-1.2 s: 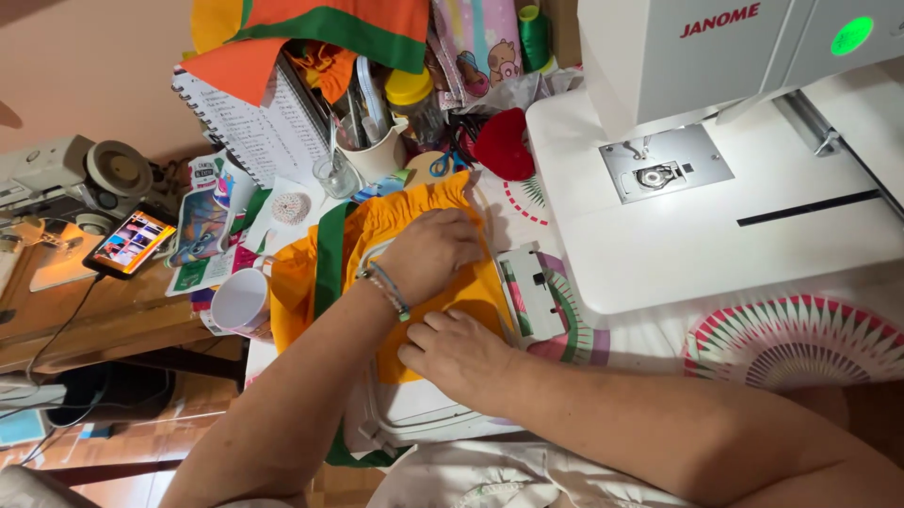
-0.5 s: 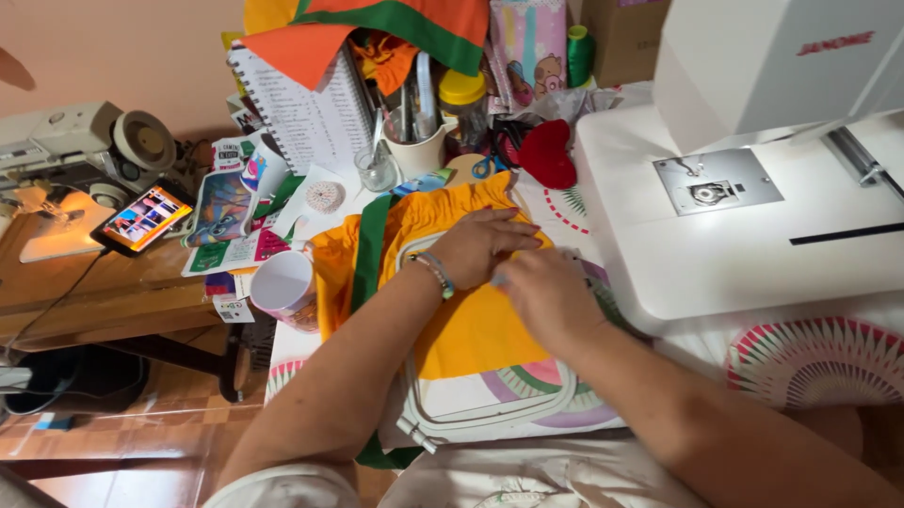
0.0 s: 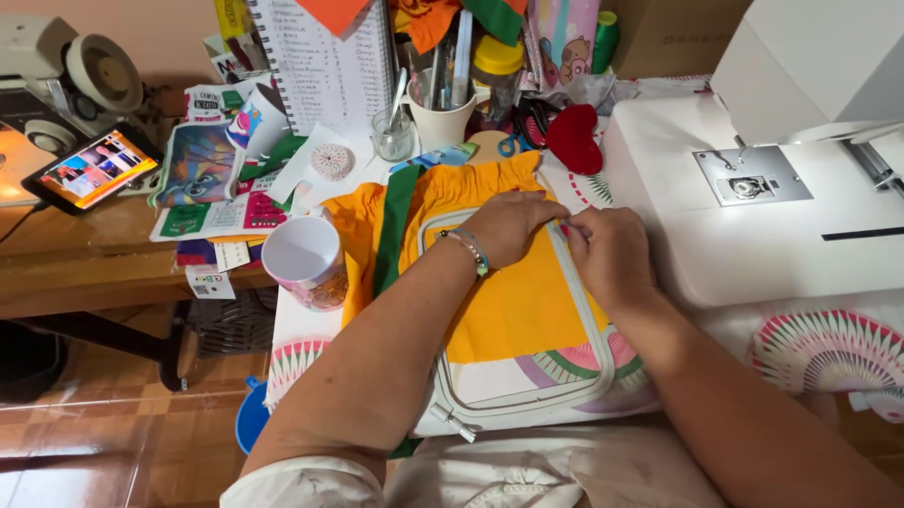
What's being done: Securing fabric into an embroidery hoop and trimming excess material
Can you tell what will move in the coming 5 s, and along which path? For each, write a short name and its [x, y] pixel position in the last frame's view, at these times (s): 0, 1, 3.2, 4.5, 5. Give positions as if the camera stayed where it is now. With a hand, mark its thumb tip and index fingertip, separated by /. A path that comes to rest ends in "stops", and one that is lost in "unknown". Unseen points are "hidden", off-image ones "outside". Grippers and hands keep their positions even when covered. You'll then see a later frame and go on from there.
white mug with pink print: [307, 262] [307, 262] [297, 276] [277, 204] [296, 206]
right hand: [569, 231]/[571, 223] [558, 253]/[560, 230] [333, 321]/[300, 287] [610, 425]/[603, 408] [633, 447]/[622, 442]

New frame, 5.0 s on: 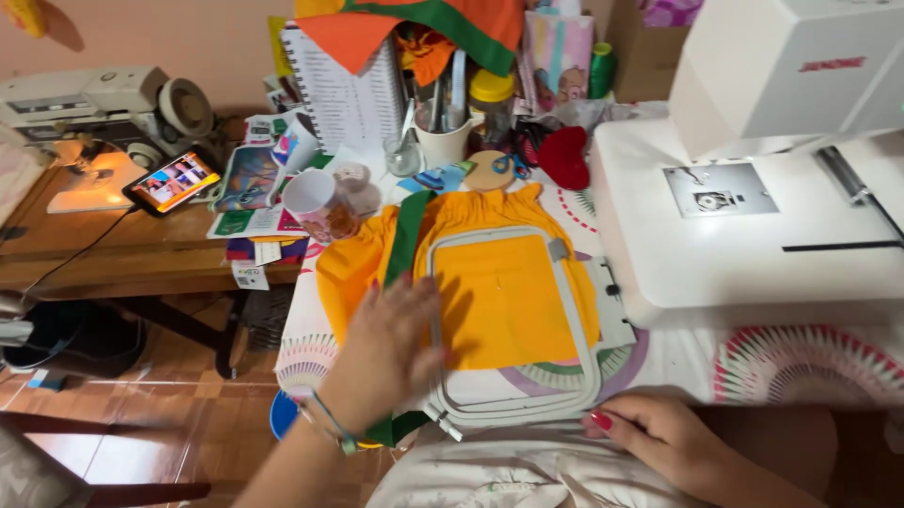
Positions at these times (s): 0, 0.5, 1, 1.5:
embroidery hoop with yellow fabric: [506, 319] [505, 321] [583, 293] [638, 311]
left hand: [443, 335]/[437, 295] [448, 374]/[433, 315] [544, 396]/[519, 322] [543, 231]/[512, 186]
right hand: [596, 429]/[592, 427] [587, 393]/[575, 431] [691, 359]/[692, 397] [796, 417]/[783, 396]

